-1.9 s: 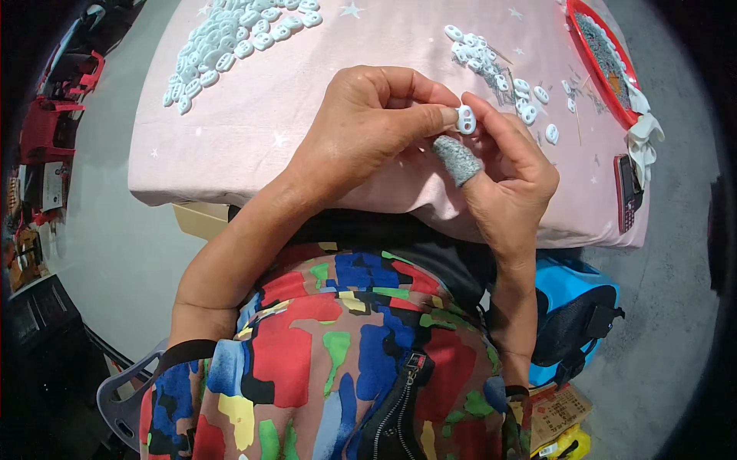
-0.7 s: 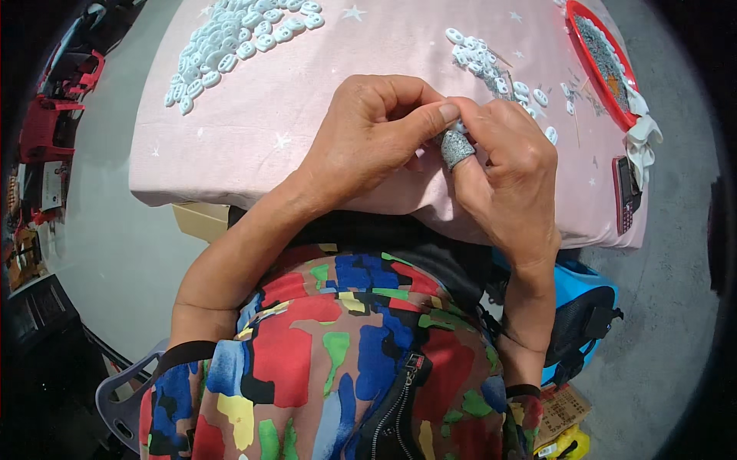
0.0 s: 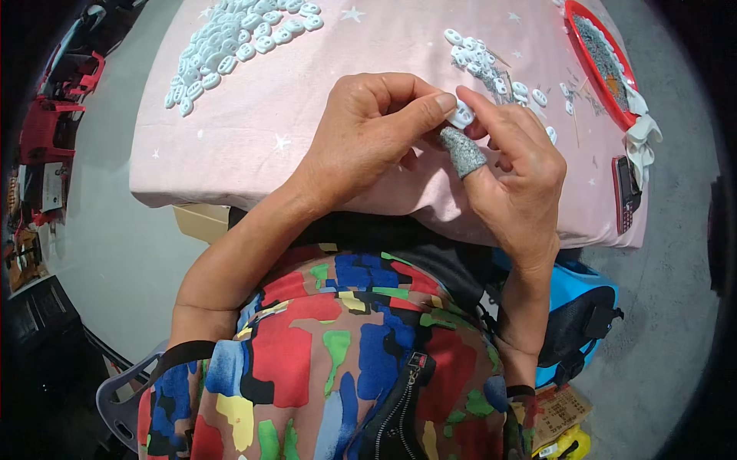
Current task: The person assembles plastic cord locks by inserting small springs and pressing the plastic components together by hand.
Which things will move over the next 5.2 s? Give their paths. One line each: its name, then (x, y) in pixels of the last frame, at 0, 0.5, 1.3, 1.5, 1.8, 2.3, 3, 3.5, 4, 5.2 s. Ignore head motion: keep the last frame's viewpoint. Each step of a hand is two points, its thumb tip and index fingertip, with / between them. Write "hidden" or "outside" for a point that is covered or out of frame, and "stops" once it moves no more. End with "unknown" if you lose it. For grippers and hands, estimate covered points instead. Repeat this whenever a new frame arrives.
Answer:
white oval plastic cord lock: (459, 114) (255, 32) hidden hidden hidden hidden hidden hidden hidden hidden
small metal spring: hidden hidden hidden hidden hidden hidden hidden (418, 98) (444, 98) (470, 130)
left hand: (452, 103)/(451, 117) (257, 18)/(256, 13) (480, 130)/(497, 95) (445, 114)/(465, 94) (430, 85)/(445, 64) (419, 90)/(422, 74) (421, 78)/(423, 61) (403, 94)/(405, 79) (435, 101)/(438, 97) (461, 131)/(468, 121)
right hand: (467, 143)/(466, 93) (518, 249)/(530, 206) (556, 276)/(560, 282) (556, 198)/(555, 187) (524, 159)/(514, 125) (495, 169)/(488, 148) (499, 136)/(500, 118) (498, 134)/(505, 123) (500, 145)/(500, 125) (480, 145)/(481, 131)

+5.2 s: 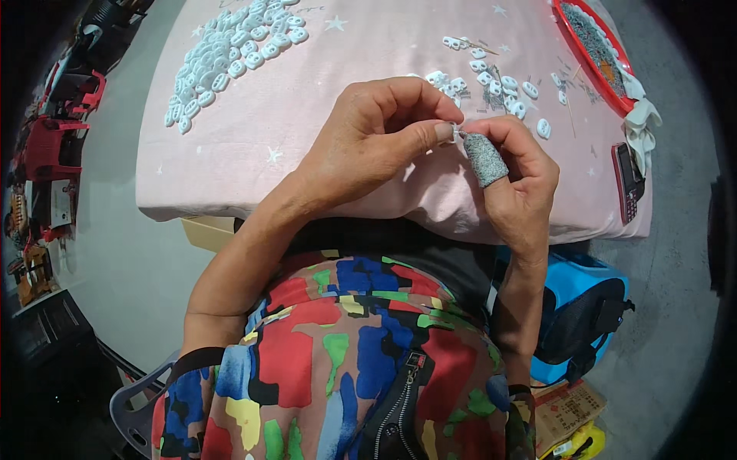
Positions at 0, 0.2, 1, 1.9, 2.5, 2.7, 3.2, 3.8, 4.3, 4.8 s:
white oval plastic cord lock: hidden hidden hidden hidden hidden hidden (414, 89) (463, 110) (463, 115) (461, 127)
small metal spring: (458, 130) (456, 132) (453, 134) (451, 127) (451, 133) (448, 126) (390, 76) (427, 105) (442, 113) (451, 127)
right hand: (471, 145)/(471, 131) (467, 146)/(468, 132) (470, 151)/(468, 134) (461, 144)/(463, 129) (461, 148)/(466, 137) (462, 145)/(460, 128) (447, 101)/(424, 75) (471, 118)/(463, 99) (478, 132)/(469, 107) (474, 140)/(467, 117)

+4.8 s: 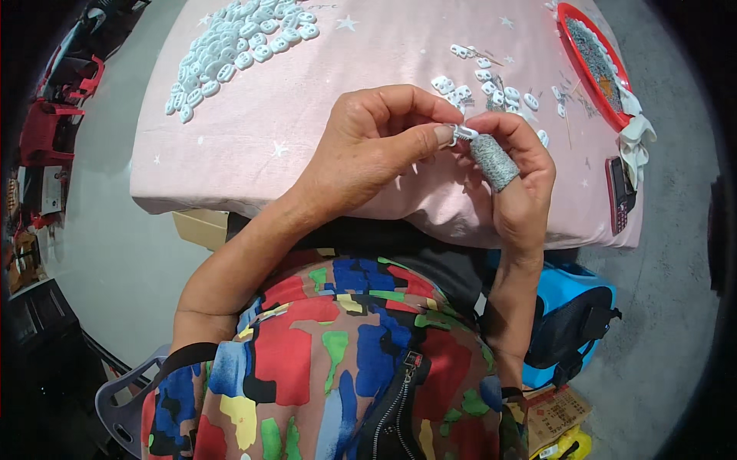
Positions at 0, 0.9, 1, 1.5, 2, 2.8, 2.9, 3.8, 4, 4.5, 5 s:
white oval plastic cord lock: (466, 133) (467, 120) (465, 120) (469, 118) (463, 120) (458, 120) (457, 120) (461, 132) (460, 130) (454, 134) hidden
left hand: (451, 133)/(457, 119) (443, 123)/(450, 107) (444, 123)/(449, 107) (445, 121)/(448, 106) (444, 122)/(448, 109) (446, 124)/(447, 112) (446, 124)/(447, 112) (454, 123)/(452, 125) (454, 126)/(452, 131) stops
right hand: (477, 146)/(472, 124) (474, 129)/(472, 107) (475, 130)/(472, 107) (475, 129)/(475, 106) (468, 133)/(467, 110) (465, 136)/(460, 111) (464, 135)/(460, 110) (450, 150)/(462, 114) (457, 153)/(460, 109) (468, 155)/(459, 119) (465, 150)/(456, 119)

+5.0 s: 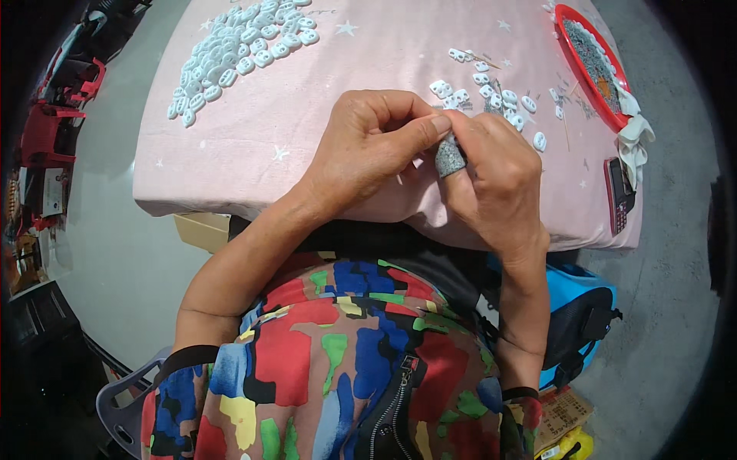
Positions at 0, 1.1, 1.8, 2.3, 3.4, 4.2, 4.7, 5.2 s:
left hand: (448, 125)/(448, 134) (252, 32)/(254, 27) (418, 124)/(424, 109) (389, 102)/(392, 96) (420, 110)/(431, 99) outside (122, 432)/outside outside
right hand: (463, 153)/(454, 123) (462, 168)/(450, 136) (471, 162)/(459, 132) outside (441, 135)/(439, 108) (463, 127)/(453, 107) (453, 144)/(439, 122) (484, 134)/(477, 116)

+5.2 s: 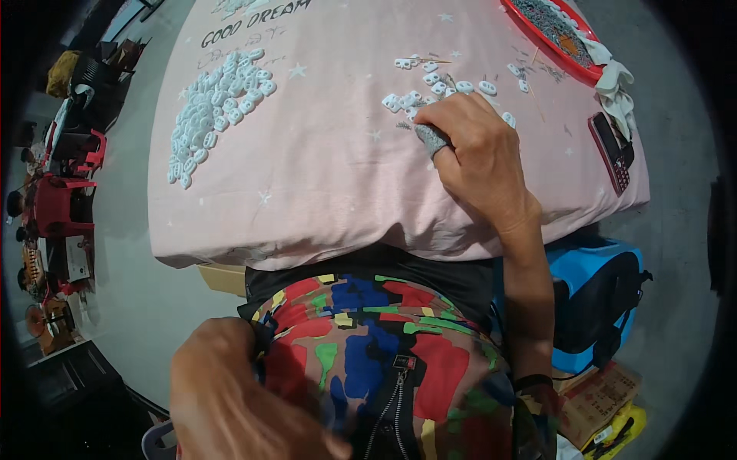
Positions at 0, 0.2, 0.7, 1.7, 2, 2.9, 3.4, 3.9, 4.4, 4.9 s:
small metal spring: hidden hidden hidden (426, 120) (419, 132) (419, 139) (415, 141) (408, 139) (408, 140) (402, 125)
small white plastic plunger: hidden hidden (398, 108) (409, 120) (405, 139) (408, 141) (410, 142) (403, 140) (404, 140) (394, 123)
left hand: outside (391, 276)/(413, 239) (389, 112)/(386, 107) (405, 124)/(408, 118) (402, 138)/(405, 133) (406, 147)/(414, 135) (405, 149)/(416, 136) (402, 147)/(408, 136) (402, 146)/(411, 135) (398, 132)/(401, 121)
right hand: (447, 133)/(434, 119) (461, 127)/(450, 111) (448, 128)/(444, 113) (440, 135)/(435, 113) (438, 141)/(429, 124) (430, 151)/(426, 133) (429, 153)/(422, 137) (422, 146)/(420, 134) (423, 152)/(420, 142) (489, 113)/(477, 91)

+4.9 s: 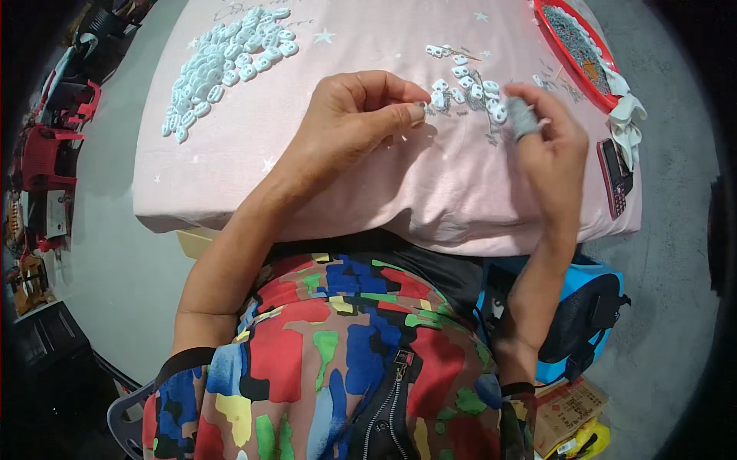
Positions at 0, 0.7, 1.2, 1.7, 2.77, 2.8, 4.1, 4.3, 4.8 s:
white oval plastic cord lock: hidden (494, 91) (446, 114) (451, 113) (439, 114) (439, 114) stops
right hand: (513, 116)/(505, 92) (507, 105)/(499, 80) (460, 125)/(448, 100) (458, 124)/(451, 104) (454, 130)/(441, 105) (454, 130)/(441, 105) (442, 124)/(438, 100) (433, 128)/(437, 93) (435, 130)/(447, 94)

